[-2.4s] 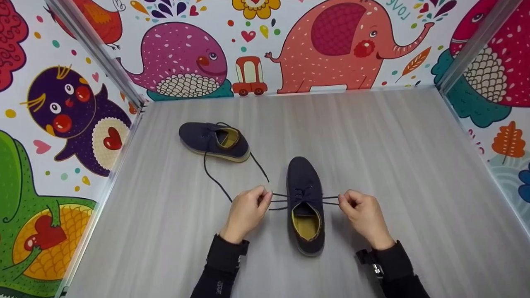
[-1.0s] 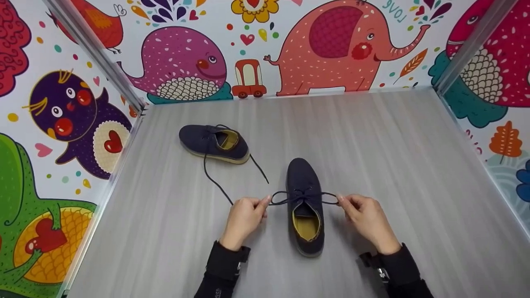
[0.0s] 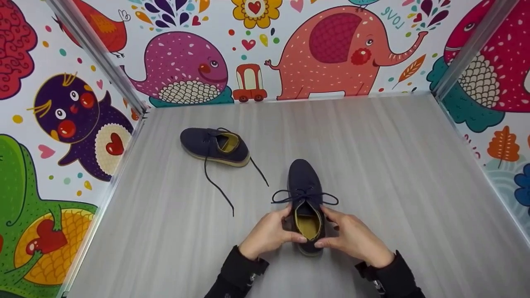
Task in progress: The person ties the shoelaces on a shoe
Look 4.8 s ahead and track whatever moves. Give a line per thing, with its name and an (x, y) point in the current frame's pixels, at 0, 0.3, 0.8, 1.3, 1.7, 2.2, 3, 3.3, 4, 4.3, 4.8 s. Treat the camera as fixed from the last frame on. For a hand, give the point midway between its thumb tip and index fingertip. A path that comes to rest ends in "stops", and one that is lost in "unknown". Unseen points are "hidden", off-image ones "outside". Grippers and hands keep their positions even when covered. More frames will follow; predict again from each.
navy lace-up shoe with yellow lining: (306, 206) (312, 189) (326, 158) (336, 142) (343, 136) stops
navy lace-up shoe with yellow lining: (215, 146) (215, 146) (215, 146) (215, 146) (215, 146) (215, 146) (215, 145) (215, 145) (271, 150) (287, 152) (294, 179)
left hand: (301, 222) (308, 202) (323, 168) (333, 151) (339, 144) (315, 141) (211, 152) (208, 154) (256, 158) (269, 162) (278, 185)
right hand: (317, 228) (324, 207) (339, 172) (348, 154) (354, 149) (363, 151) (350, 188) (341, 196) (297, 157) (299, 154) (323, 185)

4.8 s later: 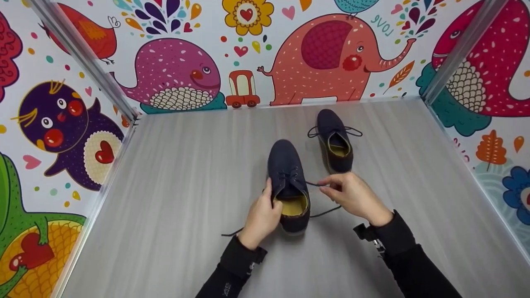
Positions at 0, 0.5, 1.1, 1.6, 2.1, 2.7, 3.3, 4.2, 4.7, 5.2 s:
navy lace-up shoe with yellow lining: (288, 186) (290, 198) stops
left hand: (273, 193) (278, 200) (258, 206) (247, 195) (263, 192) (273, 176) (318, 159) (274, 192) (284, 199) (286, 187)
right hand: (318, 191) (330, 200) (334, 193) (340, 200) (349, 205) (349, 210) (350, 210) (332, 166) (299, 169) (310, 194)

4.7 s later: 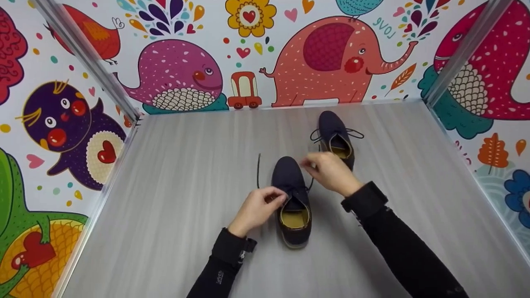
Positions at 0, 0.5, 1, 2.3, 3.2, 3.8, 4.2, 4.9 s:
left hand: (285, 200) (288, 188) (272, 194) (285, 191) (288, 185) (285, 188) (283, 189) (275, 190)
right hand: (300, 171) (311, 196) (357, 186) (315, 175) (295, 192) (299, 194) (300, 194) (345, 188)

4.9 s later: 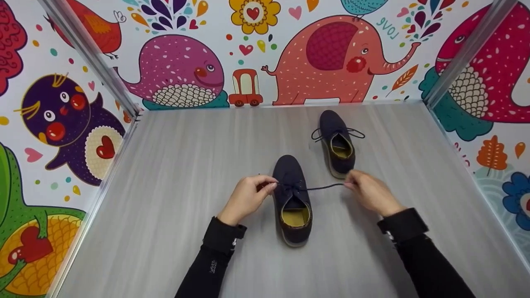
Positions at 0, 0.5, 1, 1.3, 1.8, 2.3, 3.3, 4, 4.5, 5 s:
left hand: (276, 188) (275, 195) (267, 199) (265, 197) (271, 211) (275, 187) (295, 158) (290, 188) (284, 193) (286, 194)
right hand: (345, 188) (326, 194) (328, 196) (332, 197) (331, 201) (330, 203) (331, 205) (314, 195) (328, 189) (336, 162)

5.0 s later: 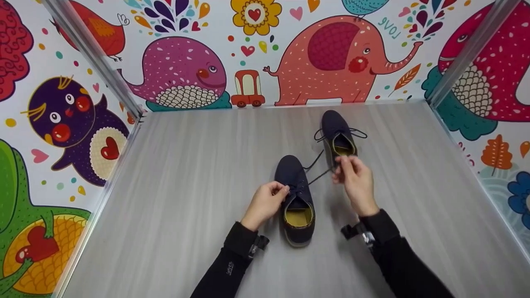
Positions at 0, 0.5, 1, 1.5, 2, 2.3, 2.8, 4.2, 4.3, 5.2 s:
left hand: (288, 194) (287, 194) (287, 194) (285, 193) (281, 189) (281, 194) (274, 213) (257, 196) stops
right hand: (337, 162) (275, 159) (293, 180) (288, 198) (291, 191) (293, 185) (295, 181) stops

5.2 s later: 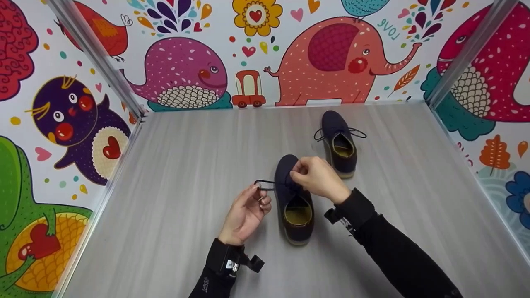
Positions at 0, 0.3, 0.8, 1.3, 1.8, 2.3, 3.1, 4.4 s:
left hand: (258, 192) (264, 192) (277, 199) (280, 197) (279, 189) (288, 194) (288, 196) (284, 194)
right hand: (292, 179) (293, 179) (293, 179) (293, 179) (295, 180) (295, 180) (295, 182) (317, 194)

